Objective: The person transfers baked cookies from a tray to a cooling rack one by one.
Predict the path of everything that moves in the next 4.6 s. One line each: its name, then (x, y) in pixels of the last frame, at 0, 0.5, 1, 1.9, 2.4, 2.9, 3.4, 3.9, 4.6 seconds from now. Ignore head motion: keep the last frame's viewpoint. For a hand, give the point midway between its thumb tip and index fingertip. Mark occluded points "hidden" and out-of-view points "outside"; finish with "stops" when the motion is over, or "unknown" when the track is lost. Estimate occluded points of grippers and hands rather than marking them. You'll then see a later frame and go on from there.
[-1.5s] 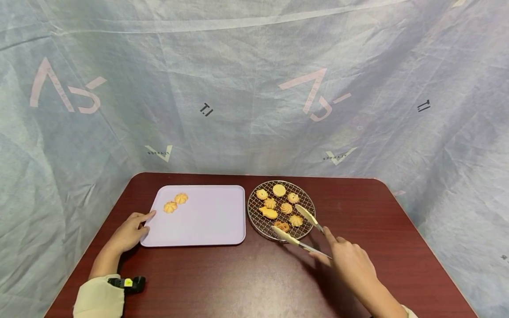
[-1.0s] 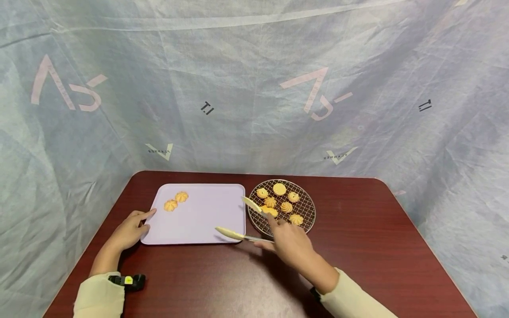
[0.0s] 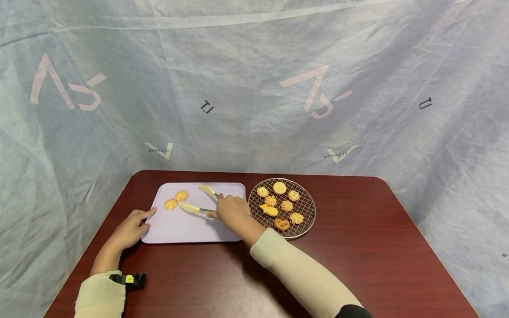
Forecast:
metal tongs with cream tips: (207, 203) (196, 201) (197, 201) (201, 205) (204, 208) (209, 213) (219, 216) (235, 221) (260, 222)
golden swirl cookie: (181, 196) (181, 196) (183, 196) (186, 199) (189, 202) (193, 206) (201, 209) (215, 213) (240, 210)
right hand: (215, 207) (206, 206) (206, 208) (211, 210) (214, 214) (220, 218) (230, 221) (245, 228) (271, 228)

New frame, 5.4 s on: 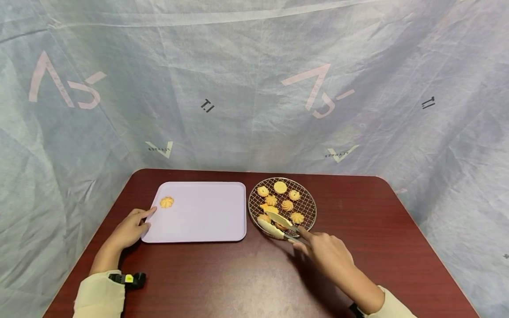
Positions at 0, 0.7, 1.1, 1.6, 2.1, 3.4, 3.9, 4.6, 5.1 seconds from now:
metal tongs with cream tips: (284, 231) (286, 232) (279, 236) (262, 234) (242, 226) (194, 212) (185, 207) (184, 207) (189, 205)
right hand: (296, 236) (299, 237) (291, 241) (273, 237) (253, 230) (203, 215) (194, 212) (193, 212) (198, 209)

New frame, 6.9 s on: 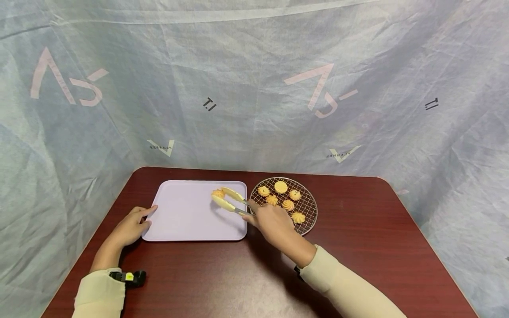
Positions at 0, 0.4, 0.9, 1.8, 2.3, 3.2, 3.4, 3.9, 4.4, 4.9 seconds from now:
metal tongs with cream tips: (238, 205) (252, 206) (275, 207) (306, 214) (324, 219) (327, 218) (332, 216) (341, 215) (349, 214) (347, 218)
golden swirl cookie: (218, 193) (233, 194) (254, 193) (286, 199) (305, 205) stops
right hand: (246, 210) (261, 213) (283, 213) (316, 221) (333, 226) (337, 224) (339, 223) (346, 225) (356, 224) (353, 226)

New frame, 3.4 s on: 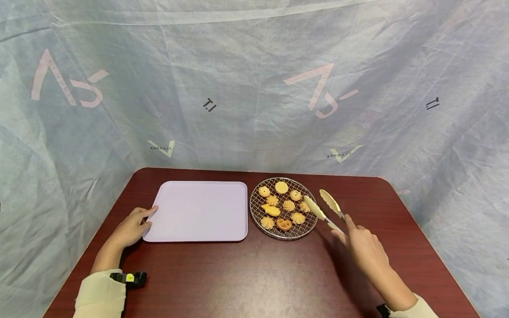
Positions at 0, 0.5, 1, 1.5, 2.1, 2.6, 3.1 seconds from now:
metal tongs with cream tips: (332, 216) (342, 215) (350, 215) stops
right hand: (340, 223) (347, 225) (357, 224) (354, 226) (351, 229) (356, 225) (356, 223)

